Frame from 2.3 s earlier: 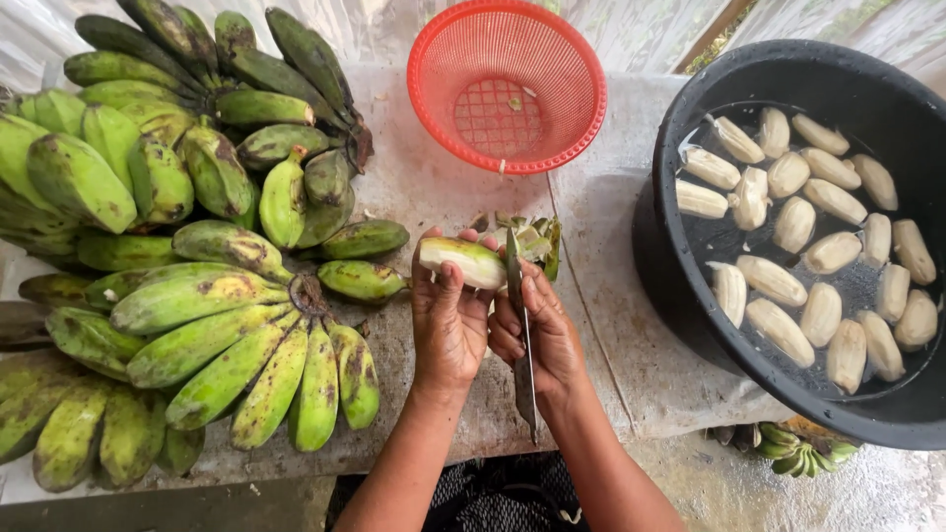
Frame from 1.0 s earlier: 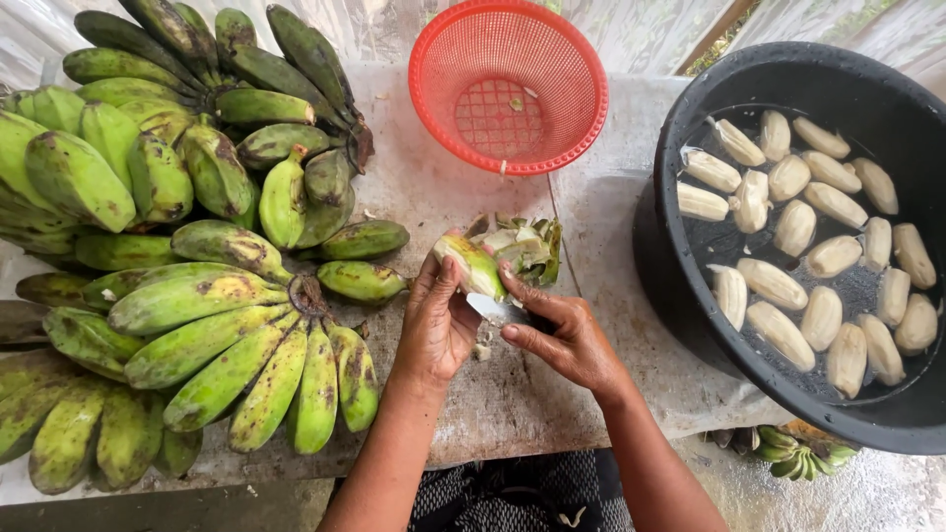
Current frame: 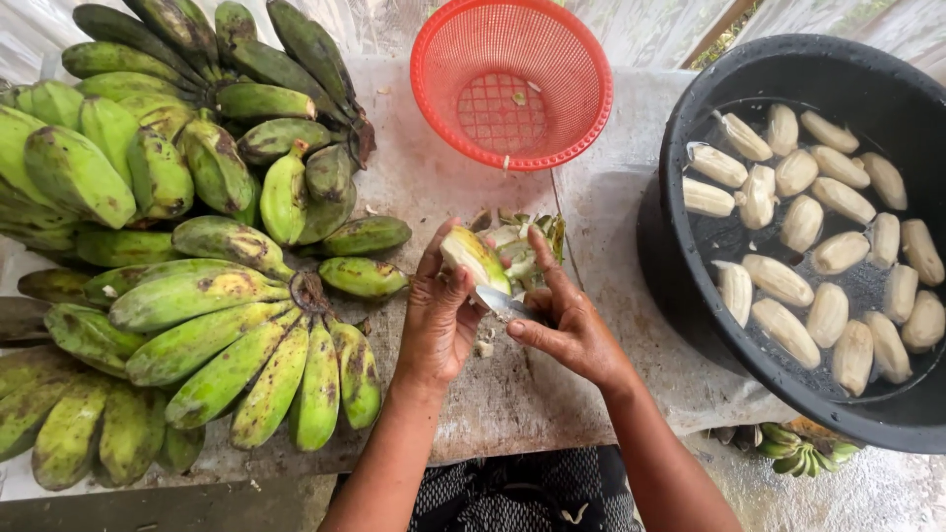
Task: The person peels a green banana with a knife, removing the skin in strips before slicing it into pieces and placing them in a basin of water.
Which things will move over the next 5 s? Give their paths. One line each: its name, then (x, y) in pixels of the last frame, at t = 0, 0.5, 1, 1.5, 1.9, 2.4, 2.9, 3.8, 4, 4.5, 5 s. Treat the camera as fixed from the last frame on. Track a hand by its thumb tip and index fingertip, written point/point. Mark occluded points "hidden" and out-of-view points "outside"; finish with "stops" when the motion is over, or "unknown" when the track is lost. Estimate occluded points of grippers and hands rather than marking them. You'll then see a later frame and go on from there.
partly peeled green banana: (475, 262) (486, 270) (474, 261) (480, 261) (491, 272) (493, 274) (476, 269) (478, 266) (479, 272) (479, 272) (505, 293)
kitchen knife: (529, 316) (525, 338) (559, 302) (529, 306) (536, 344) (549, 328) (568, 302) (521, 345) (523, 351) (533, 353) (550, 345)
left hand: (462, 276)/(456, 221) (488, 286)/(467, 232) (465, 272)/(456, 217) (487, 286)/(475, 229) (508, 292)/(490, 242) (501, 297)/(488, 240) (451, 272)/(454, 226) (470, 277)/(469, 230) (465, 280)/(466, 233) (484, 293)/(474, 244) (519, 324)/(505, 271)
right hand: (509, 328)/(531, 238) (530, 288)/(516, 267) (540, 264)/(543, 220) (505, 308)/(495, 248) (513, 302)/(503, 268) (542, 281)/(521, 266) (551, 257)/(543, 230) (503, 314)/(507, 269) (512, 311)/(504, 272) (507, 324)/(518, 262) (524, 313)/(509, 259)

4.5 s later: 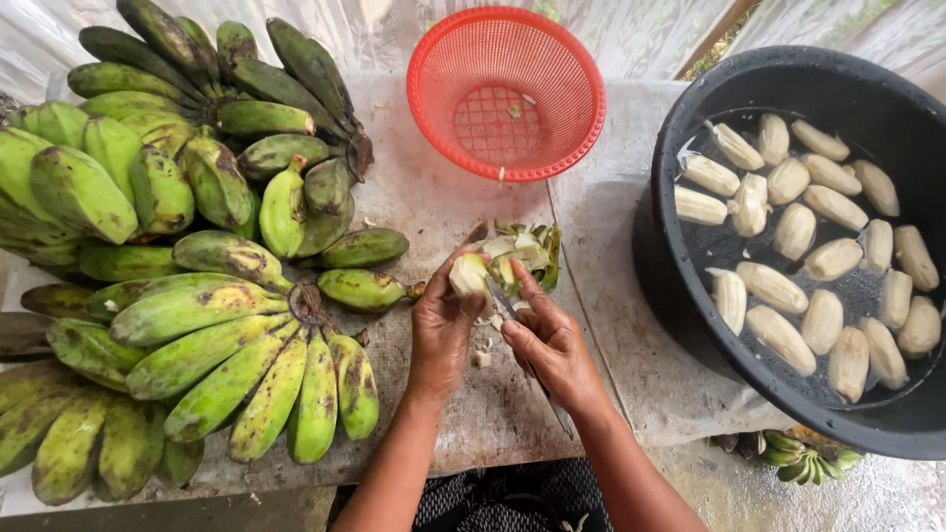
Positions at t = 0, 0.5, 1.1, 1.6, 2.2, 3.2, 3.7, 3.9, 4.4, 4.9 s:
partly peeled green banana: (475, 275) (501, 296) (495, 295) (491, 288) (463, 258) (477, 262) (469, 260) (445, 256) (468, 252) (478, 256)
kitchen knife: (529, 355) (546, 347) (536, 355) (555, 319) (552, 294) (513, 318) (538, 322) (571, 293) (521, 310) (542, 346)
left hand: (480, 296)/(470, 247) (515, 326)/(500, 274) (514, 319)/(498, 271) (500, 310)/(486, 259) (441, 259)/(443, 221) (480, 278)/(468, 233) (443, 268)/(444, 228) (414, 260)/(425, 225) (454, 254)/(445, 220) (465, 258)/(458, 220)
right hand: (503, 326)/(514, 265) (519, 315)/(505, 262) (519, 314)/(508, 273) (546, 277)/(510, 258) (525, 263)/(530, 235) (510, 282)/(500, 252) (537, 264)/(506, 247) (574, 248)/(549, 221) (495, 323)/(501, 258) (518, 310)/(509, 265)

